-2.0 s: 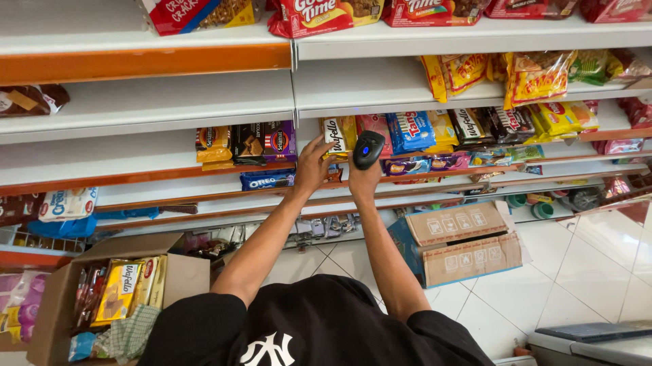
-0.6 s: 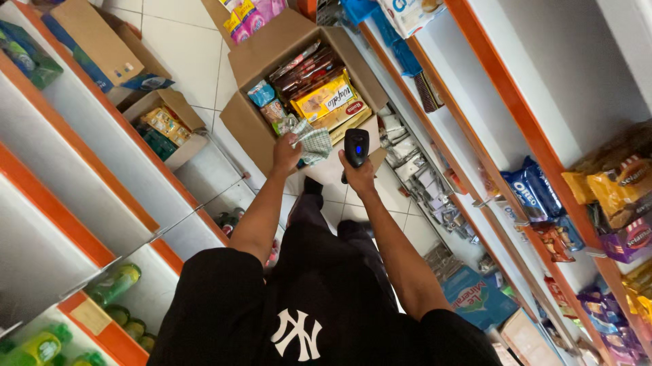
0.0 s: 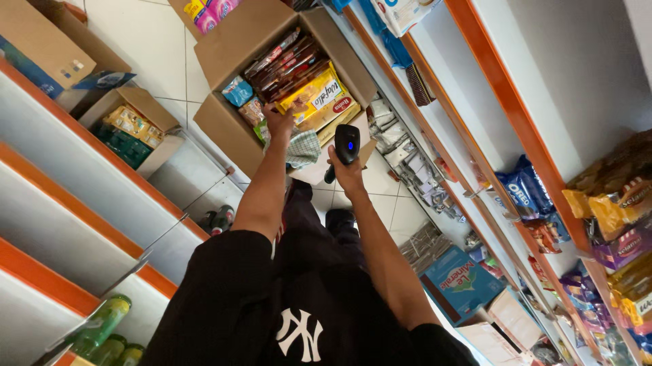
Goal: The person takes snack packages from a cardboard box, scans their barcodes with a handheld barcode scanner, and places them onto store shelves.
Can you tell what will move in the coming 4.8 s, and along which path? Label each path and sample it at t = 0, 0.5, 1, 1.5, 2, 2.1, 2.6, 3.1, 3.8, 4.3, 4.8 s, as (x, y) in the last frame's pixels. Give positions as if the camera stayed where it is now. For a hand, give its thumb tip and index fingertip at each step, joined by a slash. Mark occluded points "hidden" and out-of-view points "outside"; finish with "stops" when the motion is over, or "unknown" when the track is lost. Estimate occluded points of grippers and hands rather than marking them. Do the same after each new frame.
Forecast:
black handheld barcode scanner: (346, 144) (356, 135) (411, 152) (488, 239) (532, 330) (537, 339) outside outside outside outside outside
yellow Wafello wafer pack: (312, 98) (321, 98) (386, 141) (460, 207) (520, 268) (523, 276) (533, 297) (549, 306) (556, 351) (587, 357) (649, 345)
left hand: (293, 105)/(275, 102) (311, 119)/(309, 118) (379, 193)/(387, 181) (459, 228)/(462, 214) (526, 313)/(529, 279) (527, 318)/(528, 287) (540, 319)/(535, 304) (552, 331)/(549, 315) (565, 355)/(579, 359) (549, 365)/outside outside/(648, 361)
right hand: (329, 149)/(333, 152) (338, 137)/(341, 133) (390, 154)/(395, 148) (468, 236)/(479, 221) (511, 311)/(529, 313) (517, 319)/(531, 321) (541, 365)/(544, 361) (531, 361)/(531, 357) outside/(565, 365) outside/(585, 360) (639, 361)/(646, 354)

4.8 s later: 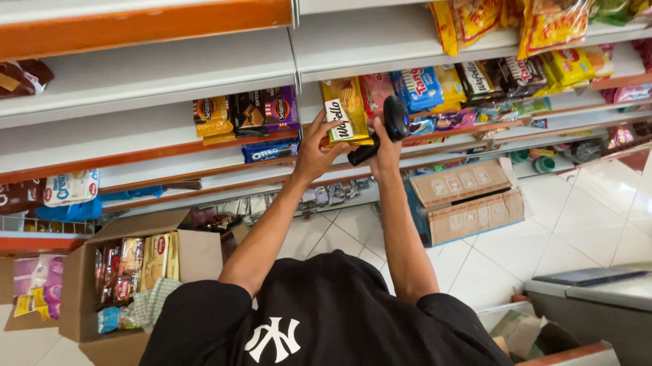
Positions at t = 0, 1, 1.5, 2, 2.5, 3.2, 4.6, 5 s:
black handheld barcode scanner: (394, 119) (378, 111) (370, 143) (232, 200) (163, 243) (155, 244) (161, 227) (154, 224)
yellow Wafello wafer pack: (345, 112) (345, 101) (329, 78) stops
brown Roma Sandwich biscuit pack: (128, 268) (128, 268) (128, 268) (128, 268) (128, 268) (128, 268) (124, 249) (120, 223)
left hand: (347, 145)/(340, 122) (343, 118)/(333, 99) (321, 135)/(308, 119) (202, 222)/(200, 221) (143, 281)/(138, 282) (145, 264)/(115, 264) (138, 262)/(138, 258) (145, 230)/(120, 227)
right hand: (376, 121)/(381, 111) (358, 116)/(365, 114) (350, 141)/(359, 136) (218, 212)/(220, 207) (156, 258)/(167, 248) (148, 260)/(160, 249) (153, 247)/(159, 236) (140, 244)/(142, 230)

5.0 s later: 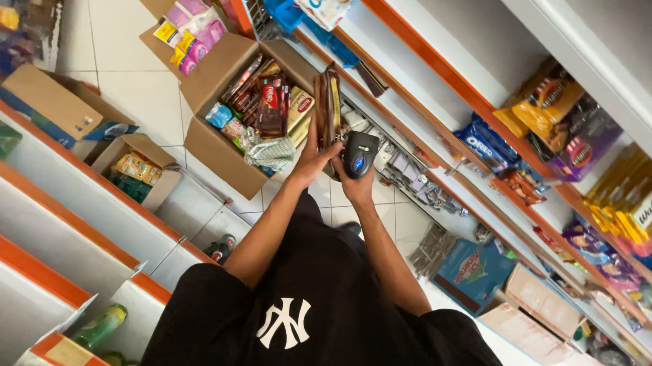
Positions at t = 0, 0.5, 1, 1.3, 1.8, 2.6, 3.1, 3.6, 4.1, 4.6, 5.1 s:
black handheld barcode scanner: (360, 155) (455, 206) (477, 223) (479, 219) (449, 197) (402, 176) (393, 179) (433, 185) (399, 150) (383, 113) (398, 119)
brown Roma Sandwich biscuit pack: (328, 117) (422, 190) (449, 210) (450, 210) (423, 189) (393, 131) (398, 144) (392, 156) (362, 132) (346, 82) (366, 83)
left hand: (339, 144)/(314, 111) (402, 206)/(410, 194) (441, 212)/(436, 189) (438, 205)/(433, 183) (416, 184)/(407, 164) (381, 131)/(378, 120) (385, 143)/(386, 140) (384, 167)/(381, 143) (354, 150)/(357, 136) (304, 98)/(308, 82) (336, 120)/(334, 89)
right hand: (334, 159)/(344, 147) (428, 207)/(437, 201) (448, 223)/(458, 218) (454, 221)/(461, 218) (428, 205)/(437, 198) (372, 179)/(378, 175) (365, 182)/(369, 178) (416, 184)/(413, 172) (372, 162)/(385, 138) (353, 123)/(367, 102) (366, 124)/(381, 108)

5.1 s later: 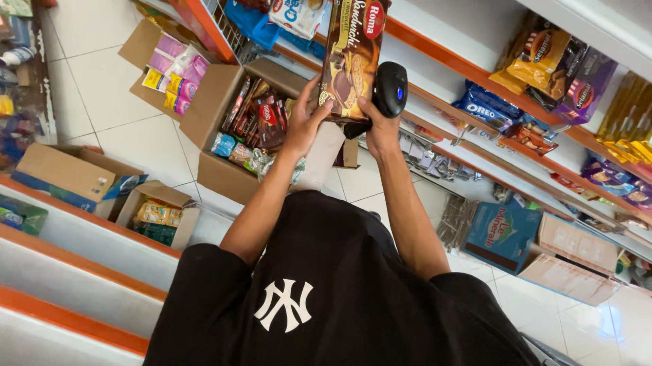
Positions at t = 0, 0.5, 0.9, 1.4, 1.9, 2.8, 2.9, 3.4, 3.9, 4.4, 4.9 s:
black handheld barcode scanner: (390, 89) (407, 91) (395, 82) (357, 38) (350, 29) (343, 33) (349, 43) (331, 135) (319, 145) (310, 144) (294, 134)
brown Roma Sandwich biscuit pack: (351, 59) (376, 56) (363, 48) (322, 6) outside outside outside hidden hidden hidden hidden
red-brown Nabati wafer pack: (270, 122) (270, 122) (270, 122) hidden hidden hidden hidden (282, 121) stops
red-brown Nabati wafer pack: hidden hidden hidden hidden hidden hidden hidden (265, 108) (270, 121) (282, 122) (287, 125)
left hand: (331, 104)/(323, 76) (350, 100)/(340, 72) (339, 93)/(326, 67) (312, 56)/(301, 45) (302, 18)/(292, 10) (292, 21)/(297, 19) (286, 61)/(295, 63) (292, 148)/(276, 145) (294, 145)/(275, 138) (287, 151)/(270, 136) (269, 137)/(258, 131)
right hand: (361, 102)/(371, 83) (379, 102)/(391, 83) (369, 93)/(380, 75) (332, 53)/(338, 51) (329, 43)/(348, 20) (320, 48)/(349, 6) (328, 54)/(352, 23) (318, 145)/(325, 144) (308, 158)/(314, 159) (299, 156)/(309, 155) (285, 143)/(296, 137)

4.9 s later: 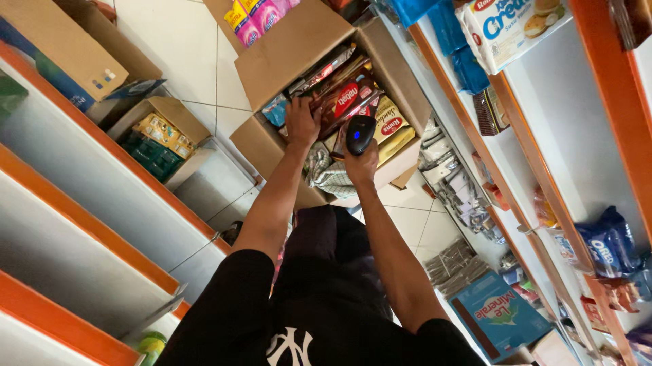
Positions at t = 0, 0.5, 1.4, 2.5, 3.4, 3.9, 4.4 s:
black handheld barcode scanner: (359, 134) (357, 137) (464, 204) (513, 287) (485, 267) (516, 274) (539, 254)
brown Roma Sandwich biscuit pack: (341, 76) (345, 83) (437, 161) (486, 231) (492, 196) (488, 196) (497, 210)
red-brown Nabati wafer pack: (343, 101) (340, 125) stops
left hand: (319, 113)/(310, 99) (322, 106)/(314, 97) (398, 195)/(398, 159) (487, 243)/(493, 211) (464, 215)/(470, 210) (481, 232)/(484, 196) (487, 230)/(497, 227)
right hand: (344, 140)/(359, 138) (339, 144)/(348, 142) (429, 203)/(439, 198) (481, 280)/(497, 271) (456, 267)/(456, 259) (492, 271)/(492, 255) (507, 264)/(522, 231)

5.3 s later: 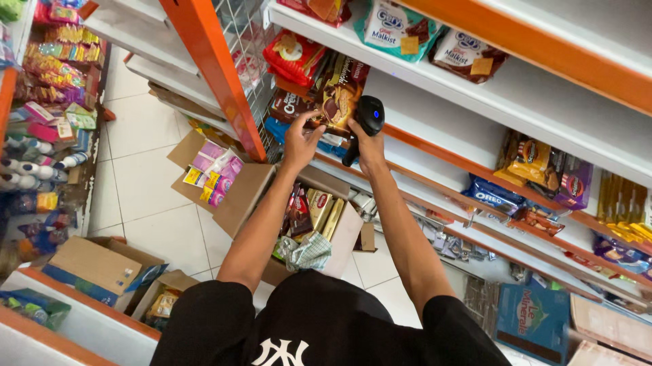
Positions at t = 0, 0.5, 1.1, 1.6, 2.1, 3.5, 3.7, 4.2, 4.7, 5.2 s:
black handheld barcode scanner: (369, 115) (371, 113) (368, 105) (366, 107) (358, 139) (314, 211) (317, 209) (328, 211) (322, 206) (377, 210)
brown Roma Sandwich biscuit pack: (341, 97) (344, 88) (339, 83) (342, 82) (338, 82) (338, 82) (338, 82) hidden hidden hidden
red-brown Nabati wafer pack: (298, 210) (298, 210) (298, 210) (298, 210) (298, 210) (283, 190) (299, 203) (307, 210) (302, 197) (302, 197)
red-brown Nabati wafer pack: (283, 195) (283, 195) (283, 195) (283, 195) (283, 195) (283, 195) (283, 195) (279, 197) (282, 195) (351, 200)
left hand: (324, 126)/(319, 110) (330, 110)/(323, 98) (327, 104)/(313, 85) (323, 98)/(316, 84) (299, 142)/(298, 140) (276, 216)/(278, 209) (286, 222)/(278, 216) (283, 219)/(269, 207) (277, 217)/(275, 213) (330, 219)/(332, 212)
right hand: (351, 123)/(355, 117) (353, 117)/(359, 111) (347, 108)/(351, 108) (345, 106)/(349, 108) (336, 141)/(341, 138) (302, 216)/(306, 217) (302, 214)/(308, 213) (312, 218)/(317, 214) (309, 214)/(312, 214) (358, 215)/(366, 207)

